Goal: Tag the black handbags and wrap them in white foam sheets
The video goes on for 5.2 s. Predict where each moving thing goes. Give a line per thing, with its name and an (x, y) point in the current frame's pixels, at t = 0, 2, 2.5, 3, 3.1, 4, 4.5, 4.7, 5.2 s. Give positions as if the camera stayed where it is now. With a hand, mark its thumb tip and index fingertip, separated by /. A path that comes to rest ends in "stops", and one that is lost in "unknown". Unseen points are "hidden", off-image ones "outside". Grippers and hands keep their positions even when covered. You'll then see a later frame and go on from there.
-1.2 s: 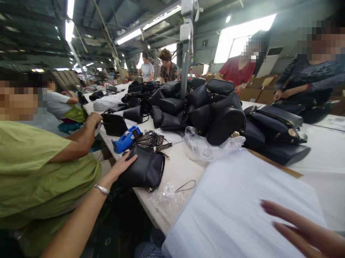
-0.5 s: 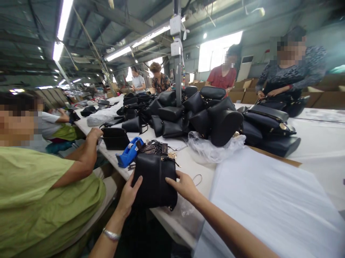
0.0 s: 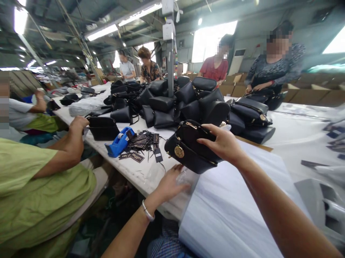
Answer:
small white foam sheet: hidden hidden (122, 124) (150, 119) (167, 143) (191, 173) (179, 167) (175, 171) (177, 173)
left hand: (184, 181)/(183, 165) (140, 122)/(137, 121) (136, 119)/(133, 118) (142, 116)/(136, 109) (154, 135)/(150, 131) (175, 166)/(168, 162) (177, 171)/(176, 164) (166, 164)/(164, 159) (177, 168)/(177, 169)

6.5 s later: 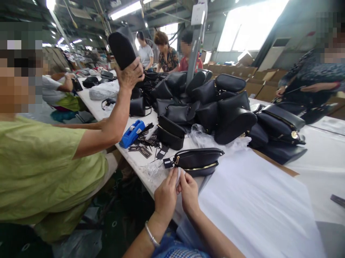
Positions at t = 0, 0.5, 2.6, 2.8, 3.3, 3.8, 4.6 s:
left hand: (172, 182)/(177, 168) (176, 182)/(177, 168) (183, 181)/(179, 181) (184, 182)/(181, 183) stops
right hand: (181, 171)/(179, 181) (180, 172)/(180, 182) outside (253, 227)/(247, 230) (183, 172)/(184, 182) (185, 178)/(182, 182) (183, 172)/(179, 180)

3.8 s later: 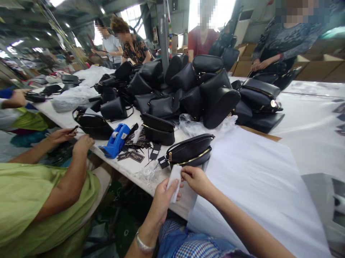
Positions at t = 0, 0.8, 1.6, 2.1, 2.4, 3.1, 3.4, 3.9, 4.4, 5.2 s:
left hand: (179, 180)/(181, 180) (180, 179)/(182, 178) (177, 185)/(181, 183) (179, 190)/(175, 188) (177, 190)/(173, 187) (175, 189)/(172, 186) (177, 189)/(176, 189) (174, 191)/(176, 190) (172, 191)/(175, 195) (175, 188)/(178, 187)
right hand: (183, 174)/(180, 179) (178, 170)/(177, 178) (175, 195)/(177, 200) (335, 214)/(338, 205) outside outside (246, 207)/(238, 208) (171, 183)/(177, 194) (171, 187)/(183, 196) (178, 180)/(183, 162)

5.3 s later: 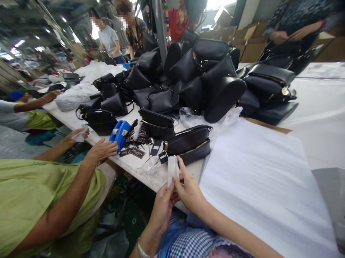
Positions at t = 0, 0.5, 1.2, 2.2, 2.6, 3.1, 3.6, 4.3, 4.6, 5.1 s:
black handbag with gold charm: (188, 145) (187, 151) (215, 154) (255, 176) (250, 177) (253, 178) stops
small white foam sheet: (173, 171) (177, 175) (184, 169) hidden hidden hidden (203, 167) stops
large white foam sheet: (256, 183) (256, 183) (256, 183) (256, 183) (256, 183) (256, 183) (256, 183) (248, 163) (248, 160) (259, 158)
left hand: (176, 183)/(180, 182) (172, 172)/(153, 157) (184, 165)/(190, 151) (255, 194)/(269, 174) (242, 172)/(249, 161) (201, 157)/(205, 158) (255, 192)/(268, 177) (247, 196)/(260, 178) (242, 185)/(258, 179) (242, 191)/(260, 177)
right hand: (175, 179)/(180, 158) (192, 144)/(187, 129) (252, 172)/(232, 157) (279, 209)/(267, 192) outside outside outside (269, 134)/(268, 131) (271, 132)/(268, 133) (276, 132)/(281, 130)

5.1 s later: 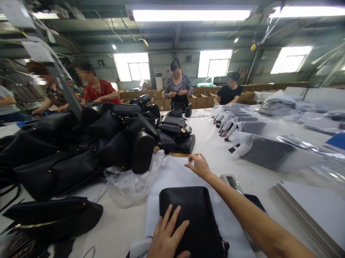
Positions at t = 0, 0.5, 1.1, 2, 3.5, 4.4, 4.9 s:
large white foam sheet: (186, 193) (185, 185) (188, 186) (194, 232) outside (194, 226) (188, 221)
left hand: (185, 252)/(188, 222) (172, 199)/(175, 186) (173, 165)/(175, 161) (160, 188)/(170, 185) outside/(197, 239) (192, 243)/(193, 242) (187, 231)/(183, 235)
right hand: (187, 163)/(188, 161) (190, 158)/(186, 156) (195, 159)/(191, 160) (208, 182)/(201, 181) outside (217, 229)/(213, 221) (206, 220)/(204, 219)

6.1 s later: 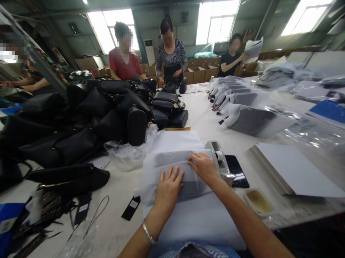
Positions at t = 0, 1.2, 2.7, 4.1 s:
left hand: (181, 182)/(184, 173) (179, 181)/(184, 172) (178, 181)/(184, 172) (163, 173)/(175, 162)

